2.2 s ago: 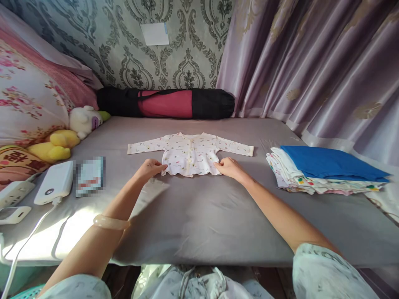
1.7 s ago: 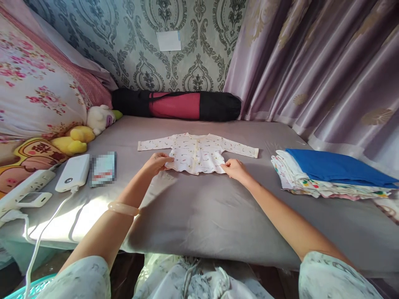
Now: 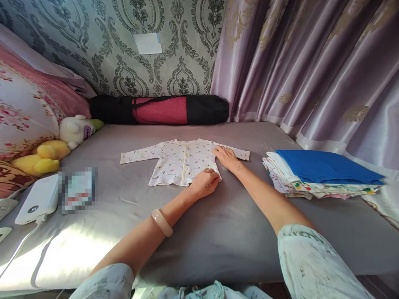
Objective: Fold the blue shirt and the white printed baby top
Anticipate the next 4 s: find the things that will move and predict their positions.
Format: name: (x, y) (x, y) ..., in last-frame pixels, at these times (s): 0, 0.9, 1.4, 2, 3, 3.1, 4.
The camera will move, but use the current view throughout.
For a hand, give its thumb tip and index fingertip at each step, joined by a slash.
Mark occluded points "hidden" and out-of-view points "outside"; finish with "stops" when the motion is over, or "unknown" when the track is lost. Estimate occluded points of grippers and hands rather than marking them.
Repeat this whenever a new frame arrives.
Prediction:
left hand: (218, 179)/(220, 182) (155, 159)/(160, 157) (155, 156)/(159, 158) (162, 156)/(165, 152) (189, 167)/(187, 157) stops
right hand: (219, 154)/(213, 155) (180, 169)/(179, 166) (158, 180)/(158, 184) (171, 166)/(168, 166) (215, 150)/(212, 146) (230, 149)/(226, 147) (245, 151)/(246, 148)

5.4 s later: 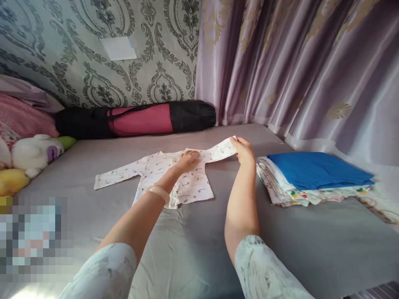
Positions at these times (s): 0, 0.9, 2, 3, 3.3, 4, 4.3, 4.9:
left hand: (198, 160)/(200, 155) (208, 165)/(204, 151) (163, 156)/(165, 157) (167, 158)/(167, 154) (166, 162)/(166, 155) (165, 164)/(167, 157) (166, 165)/(167, 161) (175, 164)/(172, 157)
right hand: (230, 138)/(230, 139) (222, 133)/(222, 135) (181, 148)/(179, 148) (186, 149)/(184, 148) (171, 160)/(174, 153) (182, 158)/(190, 151) (187, 156)/(198, 150) (186, 156)/(195, 150)

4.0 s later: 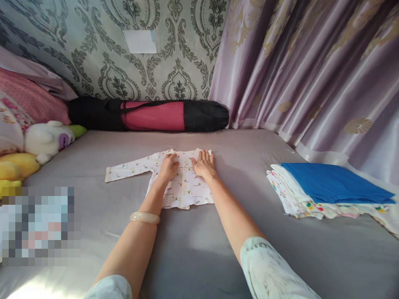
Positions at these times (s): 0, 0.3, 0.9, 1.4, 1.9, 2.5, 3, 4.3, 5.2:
left hand: (176, 163)/(178, 155) (176, 163)/(177, 159) (186, 164)/(182, 156) (182, 161)/(178, 154) (156, 162)/(153, 156) (150, 161)/(149, 156) (141, 160)/(140, 156) (114, 172)/(107, 171) (115, 156)/(107, 156)
right hand: (193, 158)/(201, 152) (198, 157)/(208, 151) (197, 156)/(205, 151) (198, 155)/(205, 151) (188, 155)/(200, 150) (176, 159)/(181, 150) (169, 164)/(175, 154) (154, 167)/(158, 159) (151, 170)/(156, 158)

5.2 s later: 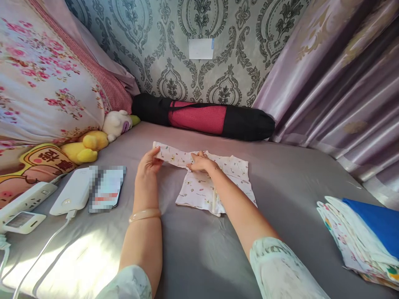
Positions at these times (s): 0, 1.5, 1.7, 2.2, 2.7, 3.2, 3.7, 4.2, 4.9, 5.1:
left hand: (162, 148)/(156, 146) (190, 140)/(199, 142) (191, 148)/(191, 144) (196, 164)/(199, 153) (202, 160)/(203, 152) (209, 166)/(206, 159) (207, 163)/(203, 155) (205, 163)/(200, 156) (202, 162)/(197, 156) (205, 161)/(200, 154)
right hand: (187, 168)/(191, 157) (217, 158)/(213, 158) (216, 165)/(214, 159) (225, 164)/(224, 153) (224, 166)/(224, 153) (213, 167)/(213, 159) (219, 163)/(223, 155) (222, 164)/(226, 158) (235, 164)/(242, 161) (231, 160)/(237, 156)

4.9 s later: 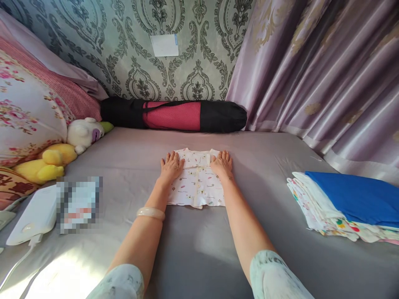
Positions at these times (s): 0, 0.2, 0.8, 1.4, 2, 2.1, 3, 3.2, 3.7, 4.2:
left hand: (182, 160)/(178, 154) (185, 158)/(180, 152) (185, 160)/(182, 154) (166, 158)/(168, 151) (165, 159)/(168, 151) (165, 159)/(168, 150) (176, 159)/(180, 151) (176, 160)/(181, 153) (184, 161)/(185, 156) (186, 161)/(185, 156)
right hand: (215, 156)/(222, 152) (210, 153)/(216, 149) (206, 156)/(212, 151) (186, 162)/(191, 153) (173, 158)/(174, 151) (170, 160)/(171, 152) (179, 158)/(182, 151) (181, 155)/(183, 149) (190, 156)/(193, 150) (205, 156)/(210, 149)

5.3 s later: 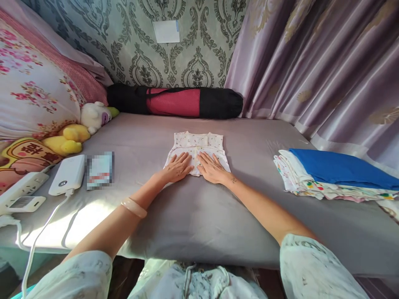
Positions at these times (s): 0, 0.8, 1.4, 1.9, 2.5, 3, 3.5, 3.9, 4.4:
white printed baby top: (197, 154) (197, 154) (197, 154) (198, 154) (198, 153) (198, 143) stops
left hand: (192, 167)/(192, 158) (193, 183)/(194, 169) (172, 173)/(175, 171) (169, 171)/(172, 175) (172, 164)/(178, 164) (177, 140)/(180, 138) (179, 134)/(183, 132) (177, 133)/(176, 135) (177, 132)/(174, 130)
right hand: (198, 166)/(197, 156) (192, 184)/(192, 169) (224, 173)/(220, 172) (228, 172)/(223, 175) (226, 165)/(215, 164) (224, 147)/(213, 140) (219, 139)/(214, 136) (222, 135)/(223, 134) (223, 134)/(224, 133)

